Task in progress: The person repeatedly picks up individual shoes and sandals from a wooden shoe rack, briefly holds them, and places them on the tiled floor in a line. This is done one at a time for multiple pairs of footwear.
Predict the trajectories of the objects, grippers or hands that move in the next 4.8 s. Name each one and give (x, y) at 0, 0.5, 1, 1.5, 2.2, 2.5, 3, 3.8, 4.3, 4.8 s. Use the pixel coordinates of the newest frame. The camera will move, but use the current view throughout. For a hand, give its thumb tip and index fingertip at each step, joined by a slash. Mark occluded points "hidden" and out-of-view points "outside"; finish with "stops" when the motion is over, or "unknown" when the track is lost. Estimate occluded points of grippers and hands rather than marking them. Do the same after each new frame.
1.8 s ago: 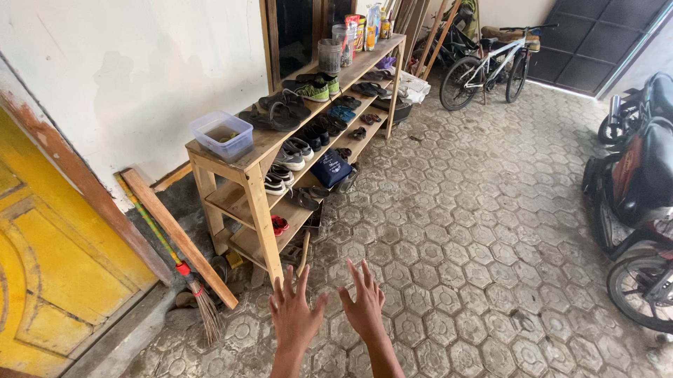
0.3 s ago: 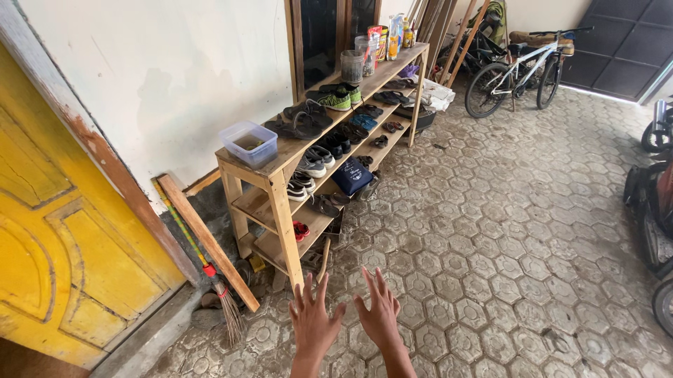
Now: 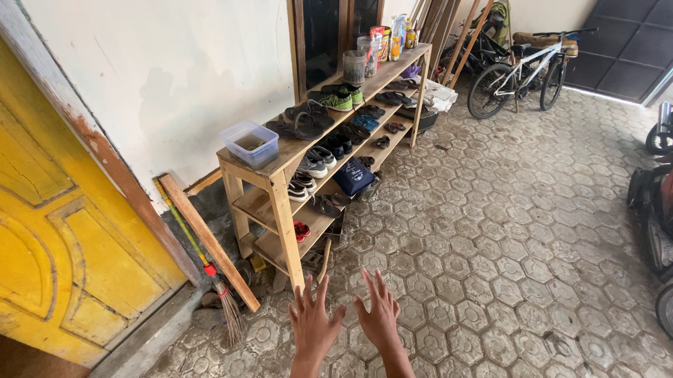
black and green sports shoe: (345, 92) (345, 92) (345, 92) (345, 92) (345, 92) (345, 92) (345, 92) (332, 100) (352, 95) (382, 68)
left hand: (344, 309)/(324, 278) (342, 306)/(323, 277) (346, 297)/(327, 270) (356, 256)/(340, 233) (345, 141)/(336, 128) (343, 131)/(336, 119) (356, 99)/(349, 89) (359, 92)/(351, 85) (354, 85)/(346, 81) (389, 78)/(377, 69)
right hand: (355, 300)/(366, 272) (354, 299)/(365, 270) (359, 295)/(369, 268) (362, 265)/(369, 242) (355, 154)/(362, 138) (350, 141)/(357, 129) (358, 105)/(367, 94) (348, 109)/(344, 108) (365, 107)/(363, 103) (391, 86)/(395, 77)

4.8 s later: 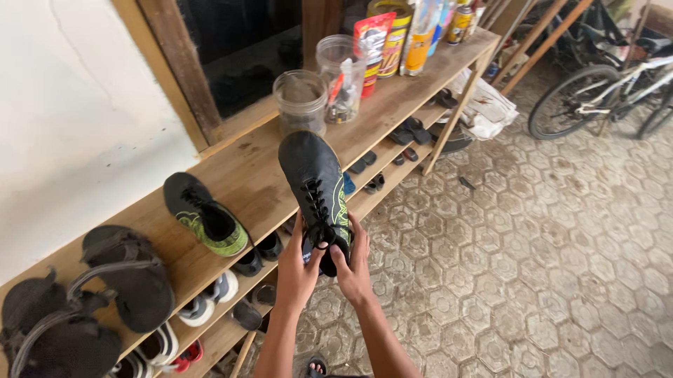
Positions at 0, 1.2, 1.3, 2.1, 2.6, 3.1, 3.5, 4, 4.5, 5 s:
black and green sports shoe: (318, 200) outside outside outside outside outside outside outside outside outside
left hand: (325, 243)/(301, 209) (668, 225)/(663, 191) outside outside outside outside outside outside outside outside
right hand: (334, 249)/(351, 215) (658, 245)/outside (670, 227)/outside outside outside outside outside outside outside outside

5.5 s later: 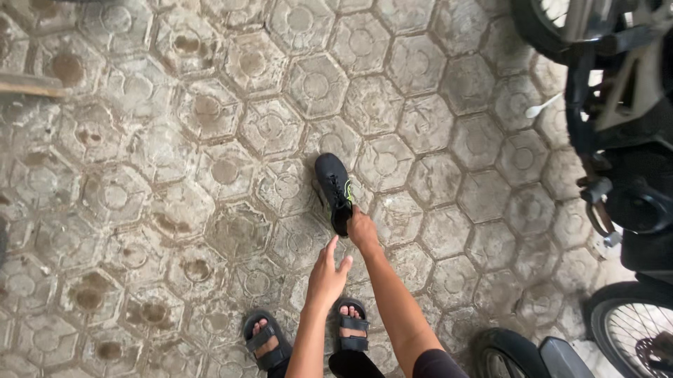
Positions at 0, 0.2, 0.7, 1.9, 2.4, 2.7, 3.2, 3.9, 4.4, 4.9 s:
black and green sports shoe: (335, 192) (336, 201) (319, 201) stops
left hand: (349, 256)/(334, 234) (343, 257)/(329, 236) (335, 271)/(319, 247) outside outside outside outside outside outside outside
right hand: (350, 218)/(355, 204) (350, 226)/(357, 210) (337, 269)/(342, 248) outside outside outside outside outside outside outside

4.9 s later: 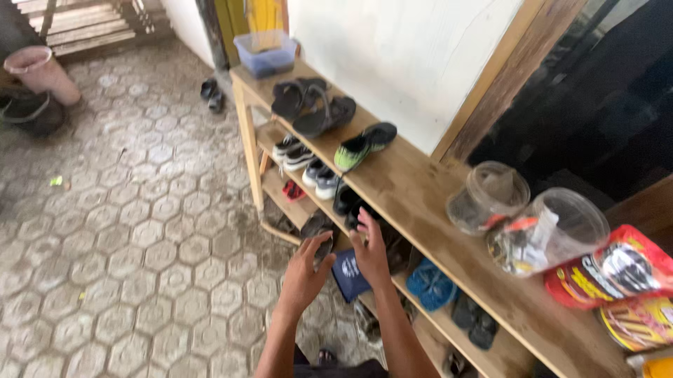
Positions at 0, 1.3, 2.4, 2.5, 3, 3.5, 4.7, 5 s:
black and green sports shoe: (364, 146) (406, 186) outside outside outside outside hidden hidden
left hand: (334, 253)/(329, 230) (342, 136)/(349, 117) outside outside outside unknown
right hand: (351, 228)/(362, 207) (383, 161)/(399, 158) outside outside outside unknown

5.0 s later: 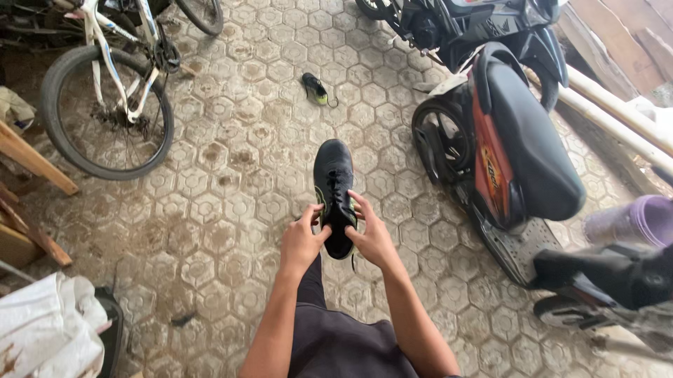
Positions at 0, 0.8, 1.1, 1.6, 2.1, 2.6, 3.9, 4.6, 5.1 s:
black and green sports shoe: (335, 196) (294, 68) (303, 52) (334, 67) (339, 71) (329, 155) (329, 155) hidden hidden
left hand: (330, 227)/(321, 205) (291, 98)/(280, 92) (299, 75)/(291, 70) (337, 72)/(330, 64) (343, 73)/(337, 64) (343, 80)/(338, 73) (262, 98)/(249, 79) (311, 233)/(298, 241) (423, 348)/(420, 370)
right hand: (348, 230)/(351, 190) (309, 99)/(310, 65) (315, 80)/(317, 52) (347, 80)/(344, 67) (350, 77)/(346, 71) (344, 88)/(343, 79) (270, 87)/(252, 78) (308, 222)/(300, 234) (408, 351)/outside

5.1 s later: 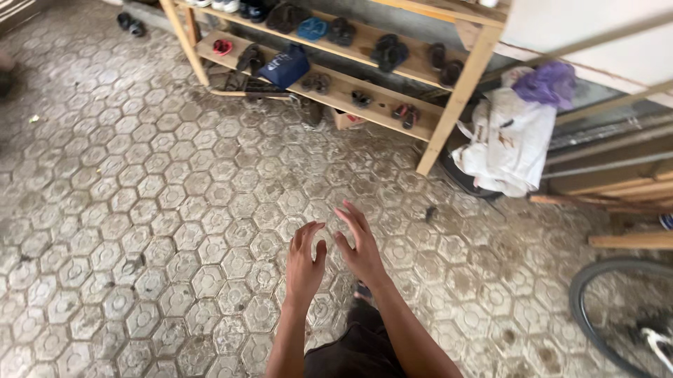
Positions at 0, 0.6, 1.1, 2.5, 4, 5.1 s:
black strapped sandal: hidden hidden outside outside outside (206, 10)
left hand: (322, 243)/(322, 223) (256, 96)/(251, 79) (219, 23)/(215, 12) outside outside outside
right hand: (335, 233)/(336, 210) (262, 92)/(255, 75) (226, 28)/(224, 22) outside outside outside

